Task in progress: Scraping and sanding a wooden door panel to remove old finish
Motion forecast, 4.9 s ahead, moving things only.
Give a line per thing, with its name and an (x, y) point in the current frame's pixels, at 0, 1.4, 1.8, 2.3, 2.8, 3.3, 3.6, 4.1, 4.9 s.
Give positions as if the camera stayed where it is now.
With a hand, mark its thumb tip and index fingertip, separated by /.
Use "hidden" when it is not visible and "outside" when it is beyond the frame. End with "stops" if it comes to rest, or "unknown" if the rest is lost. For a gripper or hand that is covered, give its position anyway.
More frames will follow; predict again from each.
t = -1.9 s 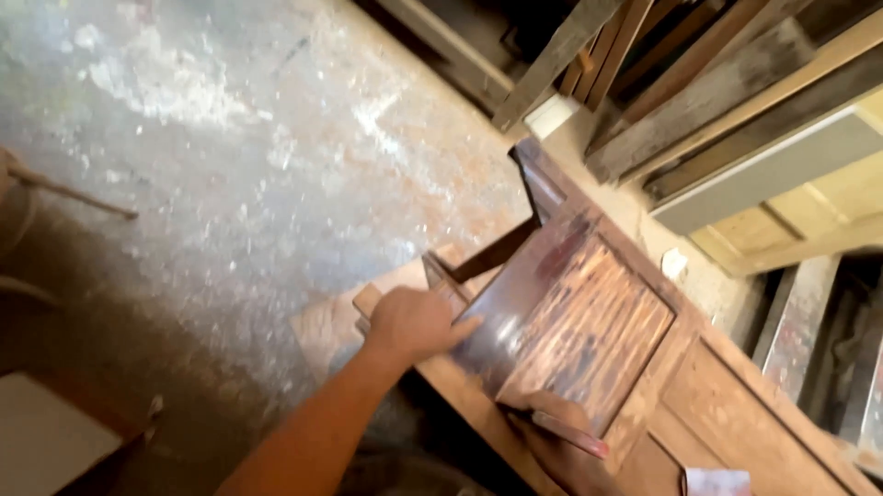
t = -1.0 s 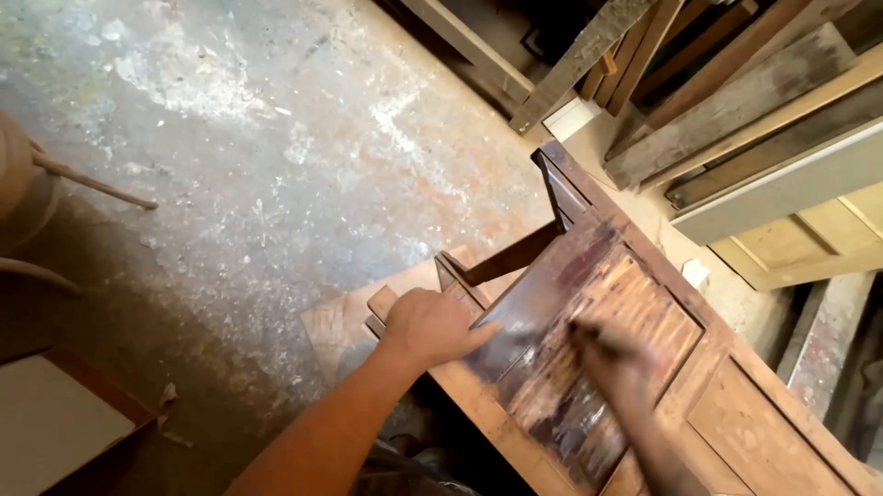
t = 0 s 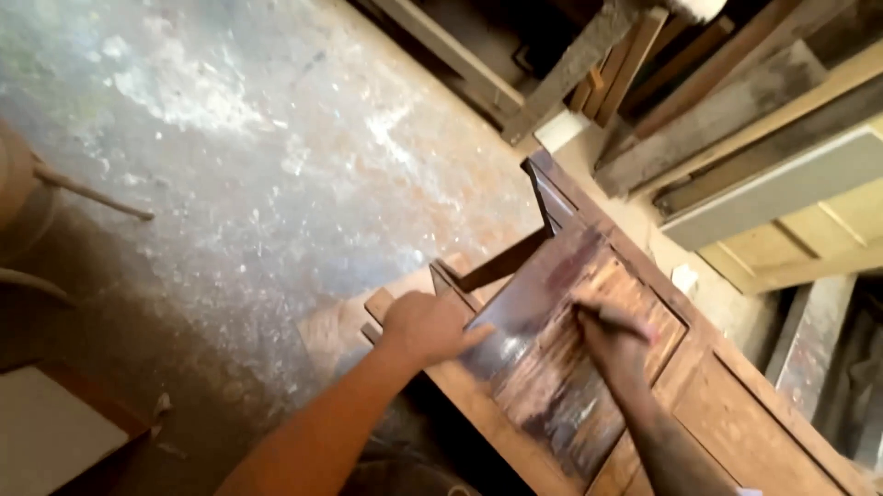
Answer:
red-handled scraper: (615, 321) (656, 359) (608, 345) (616, 345) (591, 394) (590, 379) (556, 401) (655, 277) (597, 369)
right hand: (569, 340)/(578, 334) (583, 336)/(589, 331) (556, 338)/(563, 357) (573, 346)/(573, 354) (541, 376)/(539, 370) (561, 383)/(547, 366) (516, 394)/(514, 397) (612, 278)/(628, 283) (565, 335)/(570, 362)

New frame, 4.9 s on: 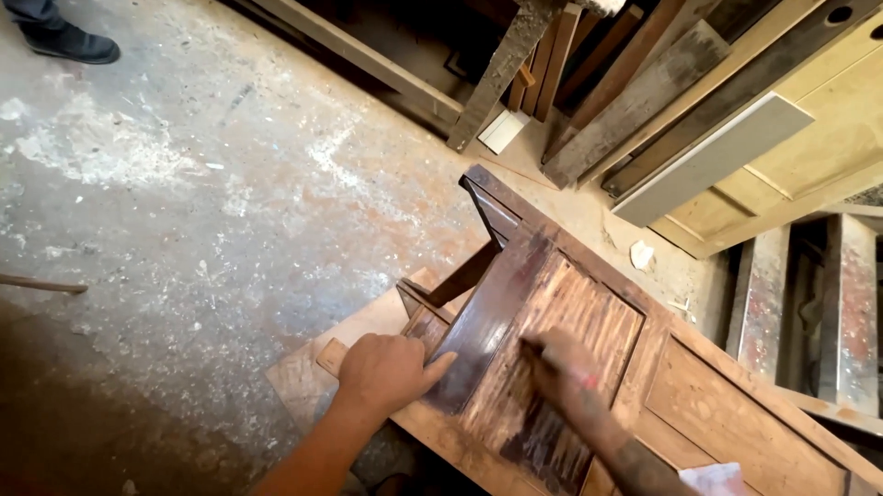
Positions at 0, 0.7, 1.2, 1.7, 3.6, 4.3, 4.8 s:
red-handled scraper: (561, 362) (552, 396) (557, 352) (652, 429) outside (577, 472) (571, 459)
left hand: (450, 357)/(403, 376) (457, 357)/(417, 363) (449, 358)/(404, 373) (450, 352)/(404, 363) (448, 344)/(399, 369) stops
right hand: (526, 335)/(535, 360) (512, 374)/(508, 385) (525, 331)/(528, 353) (597, 401)/(587, 390) (527, 482)/(522, 471) (550, 480)/(528, 457) (548, 416)/(549, 421)

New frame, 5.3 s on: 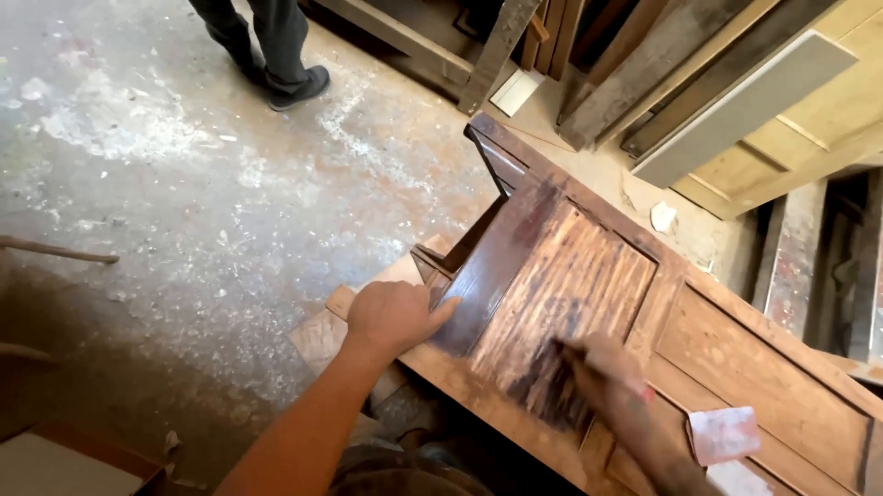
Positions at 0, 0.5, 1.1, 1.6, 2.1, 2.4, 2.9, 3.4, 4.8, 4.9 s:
red-handled scraper: (607, 369) (604, 354) (589, 407) (588, 411) (590, 396) (581, 399) (608, 378) (581, 380) outside outside
left hand: (456, 300)/(407, 321) (457, 298)/(408, 323) (459, 297)/(409, 326) (459, 297)/(409, 325) (465, 305)/(413, 329) (462, 302)/(410, 329) (463, 299)/(414, 324) (462, 300)/(414, 323) (501, 352)/(495, 352) (458, 311)/(448, 294)
right hand: (568, 366)/(565, 363) (563, 334)/(559, 333) (550, 388)/(541, 384) (587, 413)/(586, 422) (545, 380)/(536, 384) (545, 387)/(537, 386) (558, 379)/(548, 373) (546, 365)/(530, 367) outside (618, 474)/(620, 474)

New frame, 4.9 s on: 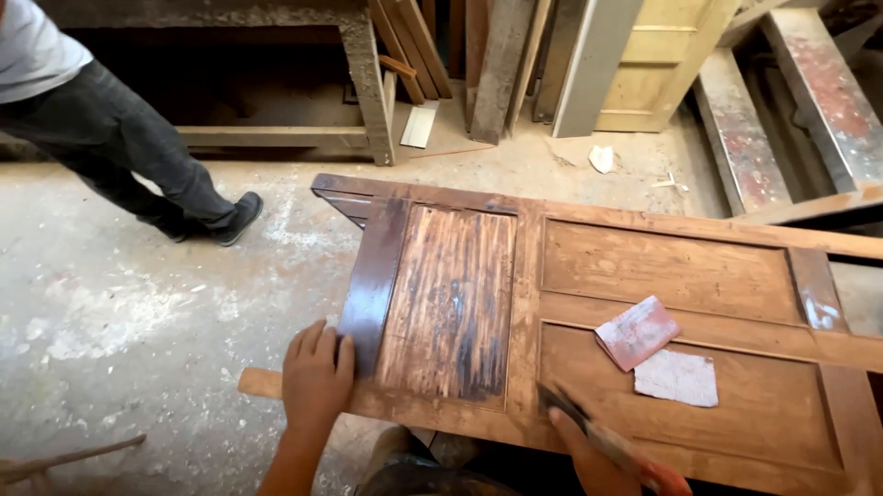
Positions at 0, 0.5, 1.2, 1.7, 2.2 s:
red-handled scraper: (611, 441) (510, 313) (547, 324) (528, 370) (492, 397)
left hand: (346, 341)/(336, 332) (351, 336)/(340, 362) (356, 326)/(346, 350) (358, 322)/(346, 357) (357, 323)/(345, 358)
right hand: (555, 416)/(568, 415) (497, 333)/(497, 336) (510, 322)/(528, 335) (493, 377)/(493, 384) (466, 405)/(466, 392)

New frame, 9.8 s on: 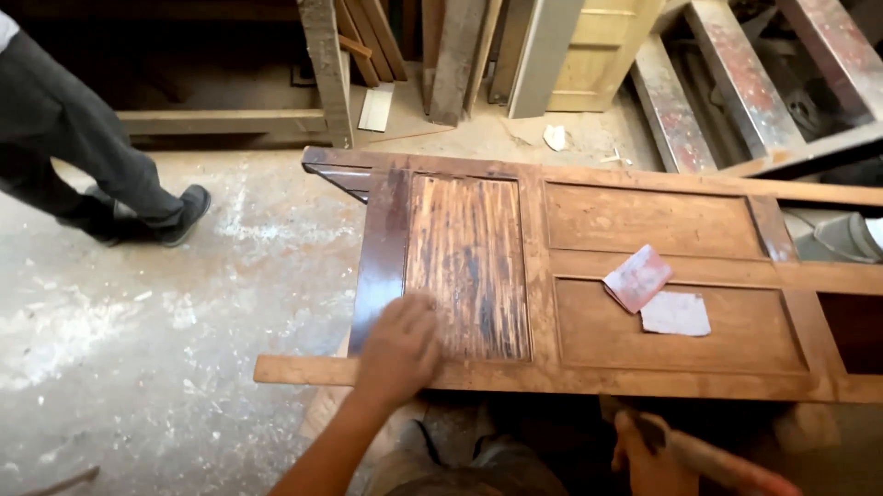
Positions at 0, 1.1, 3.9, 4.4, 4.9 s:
red-handled scraper: (697, 452) (531, 307) (523, 277) (522, 271) (530, 244)
left hand: (440, 332)/(439, 321) (410, 330)/(398, 319) (403, 318)/(373, 313) (405, 318)/(378, 315) (407, 315)/(381, 316)
right hand: (623, 415)/(623, 434) (511, 304)/(494, 299) (485, 285)/(506, 296) (496, 288)/(494, 289) (493, 267)/(494, 253)

